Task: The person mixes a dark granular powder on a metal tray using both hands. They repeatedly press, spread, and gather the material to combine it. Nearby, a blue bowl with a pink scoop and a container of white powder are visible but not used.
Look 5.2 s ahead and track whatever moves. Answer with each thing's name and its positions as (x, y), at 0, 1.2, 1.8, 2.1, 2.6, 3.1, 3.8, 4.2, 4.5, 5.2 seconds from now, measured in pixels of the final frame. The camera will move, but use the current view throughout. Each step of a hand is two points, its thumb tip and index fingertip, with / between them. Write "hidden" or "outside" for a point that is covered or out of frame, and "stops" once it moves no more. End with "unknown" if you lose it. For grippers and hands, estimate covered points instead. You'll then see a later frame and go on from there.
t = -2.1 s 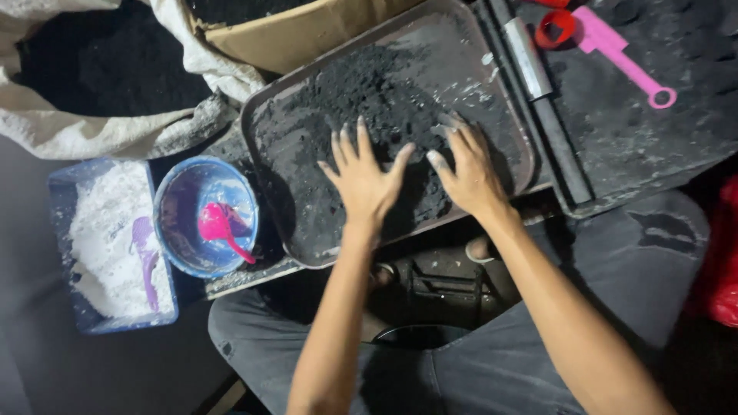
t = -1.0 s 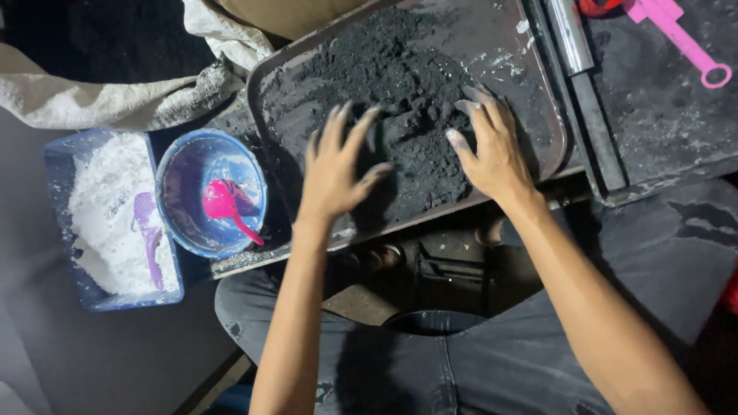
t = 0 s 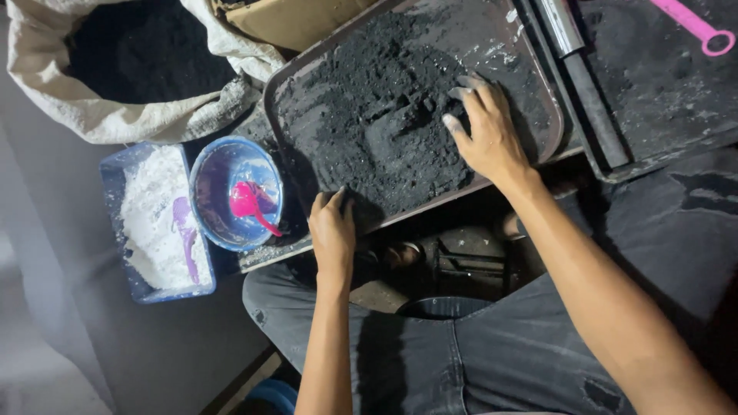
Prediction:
left hand: (350, 203)/(343, 192) (368, 110)/(363, 106) (336, 188)/(309, 165) (354, 171)/(318, 174) (377, 137)/(353, 112) (346, 166)/(314, 151) (343, 161)/(330, 146) (355, 186)/(350, 160) (337, 168)/(328, 130) (332, 159)/(332, 128)
right hand: (449, 122)/(454, 98) (450, 111)/(459, 93) (450, 111)/(460, 94) (449, 109)/(459, 92) stops

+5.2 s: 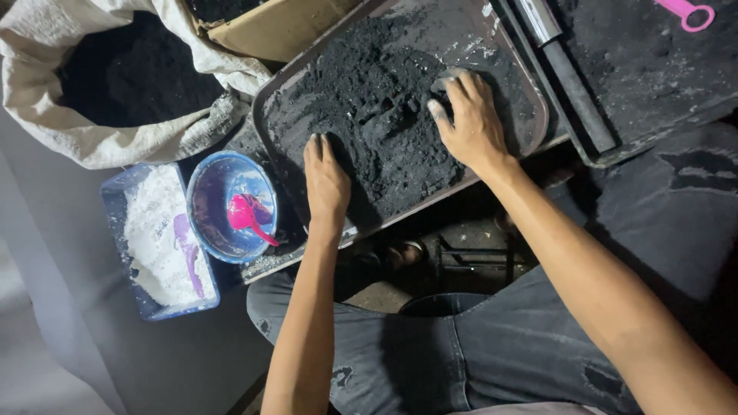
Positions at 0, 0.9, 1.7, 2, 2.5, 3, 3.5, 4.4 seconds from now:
pile of dark granular powder: (381, 113) (377, 116) (377, 130) (376, 127) (377, 122) (379, 124) (380, 120) (382, 117)
left hand: (323, 163)/(321, 133) (329, 157)/(329, 152) (334, 195)/(321, 164) (334, 201)/(324, 172) (336, 181)/(333, 164) (333, 178)/(328, 159) (333, 176)/(329, 156) (332, 149)/(325, 144)
right hand: (431, 100)/(442, 86) (427, 113)/(439, 91) (434, 122)/(441, 102) (433, 122)/(443, 100) (429, 121)/(442, 95) (429, 122)/(443, 96) (429, 123)/(444, 97) (431, 115)/(445, 94)

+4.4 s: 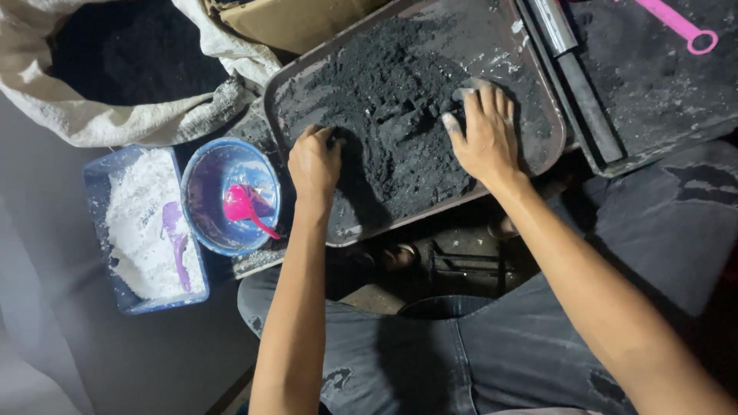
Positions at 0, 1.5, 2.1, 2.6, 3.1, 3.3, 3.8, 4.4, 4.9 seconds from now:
left hand: (342, 142)/(334, 137) (345, 139)/(327, 122) (343, 145)/(329, 131) (359, 161)/(335, 142) (339, 162)/(331, 143) (342, 169)/(332, 150) (346, 197)/(342, 177) (371, 193)/(367, 177) (365, 163)/(358, 170)

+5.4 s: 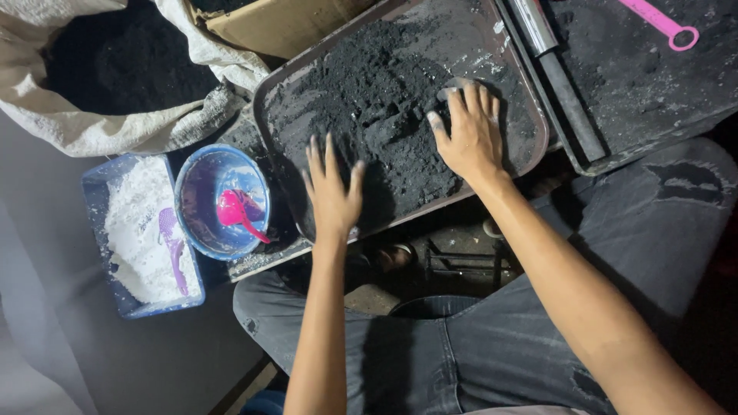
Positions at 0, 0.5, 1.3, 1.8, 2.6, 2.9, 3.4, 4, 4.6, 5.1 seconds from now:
left hand: (365, 165)/(330, 134) (424, 128)/(385, 74) (395, 105)/(386, 103) (369, 132)/(326, 105) (399, 117)/(386, 105) (396, 125)/(371, 97) (333, 92)/(308, 72) (411, 78)/(405, 65) (410, 107)/(394, 105) (393, 124)/(382, 91)

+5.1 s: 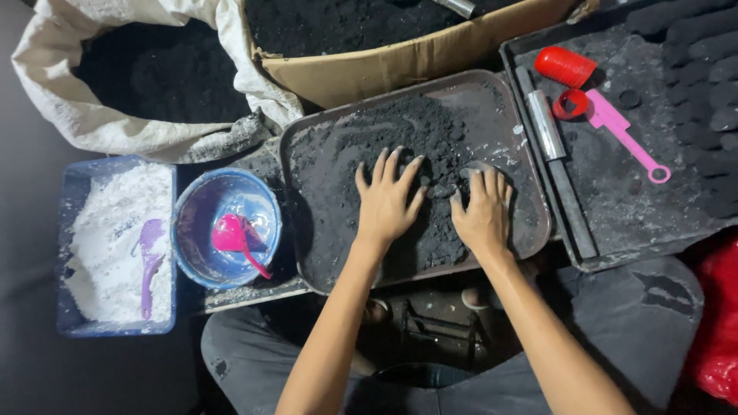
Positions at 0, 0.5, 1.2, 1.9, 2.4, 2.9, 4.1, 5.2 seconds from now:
pile of dark granular powder: (409, 175) (413, 180) (412, 178) (414, 179) (412, 180) (408, 183) (406, 184) (398, 185)
left hand: (421, 192)/(417, 161) (394, 165)/(379, 143) (419, 172)/(403, 164) (403, 157)/(394, 145) (425, 198)/(410, 187) (394, 258)/(389, 247) (453, 254)/(442, 203) (403, 202)/(383, 166)
right hand: (456, 194)/(467, 174) (458, 194)/(468, 175) (458, 193)/(467, 175) (458, 194)/(467, 176) (458, 194)/(467, 177) (458, 194)/(465, 178) (457, 194)/(464, 177) (390, 169)/(398, 159)

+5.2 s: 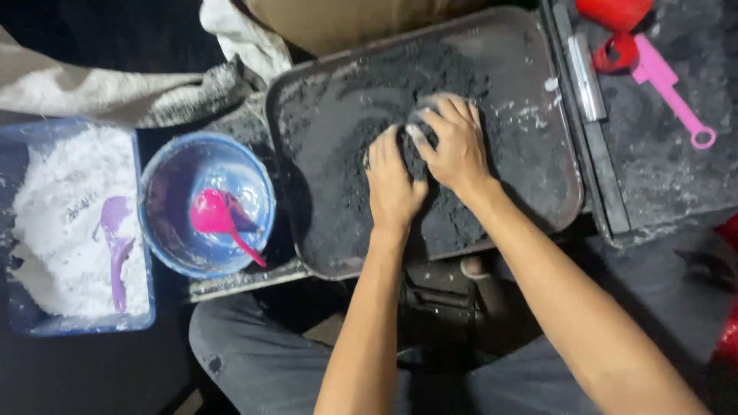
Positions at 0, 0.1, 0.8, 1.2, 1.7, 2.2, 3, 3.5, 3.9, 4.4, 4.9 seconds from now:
pile of dark granular powder: (415, 144) (413, 128) (413, 146) (408, 144) (402, 140) (407, 142) (401, 134) (395, 135) (395, 136) (408, 144) (407, 148)
left hand: (419, 164)/(398, 120) (422, 166)/(399, 119) (394, 167)/(373, 136) (377, 166)/(371, 140) (365, 171)/(360, 143) (370, 177)/(362, 144) (371, 173)/(360, 141) (368, 183)/(357, 143) (362, 180)/(358, 142) (361, 186)/(350, 135) (366, 184)/(353, 134)
right hand: (408, 124)/(416, 111) (407, 121)/(420, 116) (422, 91)/(426, 84) (382, 136)/(387, 107) (371, 116)/(382, 120) (372, 104)/(394, 116) (390, 170)/(376, 142) (367, 160)/(363, 121) (368, 147)/(375, 139) (368, 132)/(381, 134) (442, 187)/(437, 133)

